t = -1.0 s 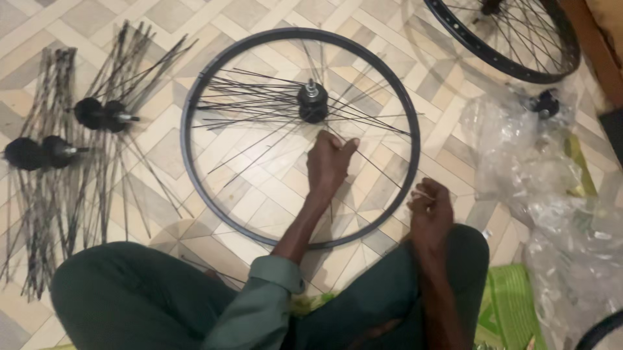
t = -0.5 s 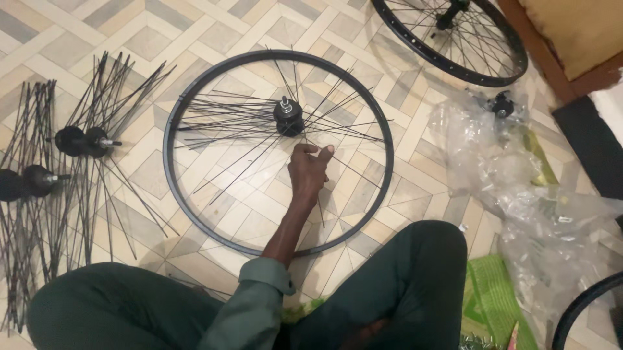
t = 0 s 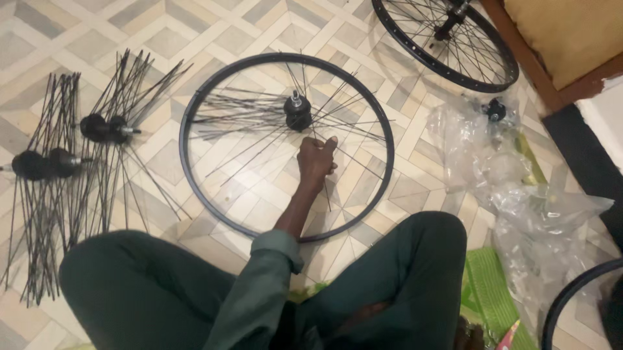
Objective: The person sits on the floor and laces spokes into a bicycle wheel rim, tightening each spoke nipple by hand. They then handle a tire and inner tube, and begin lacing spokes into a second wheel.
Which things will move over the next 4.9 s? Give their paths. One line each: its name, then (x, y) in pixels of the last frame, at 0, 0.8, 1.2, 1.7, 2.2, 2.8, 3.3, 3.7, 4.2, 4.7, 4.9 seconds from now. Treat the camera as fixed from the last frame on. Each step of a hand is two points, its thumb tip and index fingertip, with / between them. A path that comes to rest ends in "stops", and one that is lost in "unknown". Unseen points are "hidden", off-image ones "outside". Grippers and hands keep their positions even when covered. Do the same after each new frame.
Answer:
black bicycle wheel rim: (287, 147) (287, 147) (287, 147) (287, 147) (287, 147) (288, 143) (300, 137) (288, 140) (312, 114) (271, 142) (270, 139)
thin black spoke: (345, 153) (335, 163) (340, 155) (340, 158) (339, 153) (337, 157) (334, 152) (335, 144) (343, 150) stops
left hand: (335, 137)/(323, 146) (333, 149)/(324, 147) (339, 144)/(333, 145) (339, 143)/(332, 144) (340, 144)/(333, 145) (330, 138)/(329, 144) (325, 130)/(325, 136) (331, 131)/(324, 137) (336, 132)/(330, 139) (340, 134)/(335, 141) (344, 136)/(343, 144)
right hand: (461, 321)/(461, 311) (461, 328)/(464, 317) (485, 338)/(487, 336) (510, 270)/(509, 276) (384, 189)/(383, 201) (390, 182)/(389, 194) (408, 158)/(413, 169) (403, 155)/(411, 167) (430, 97)/(438, 106) (394, 149)/(404, 159) (396, 147)/(410, 156)

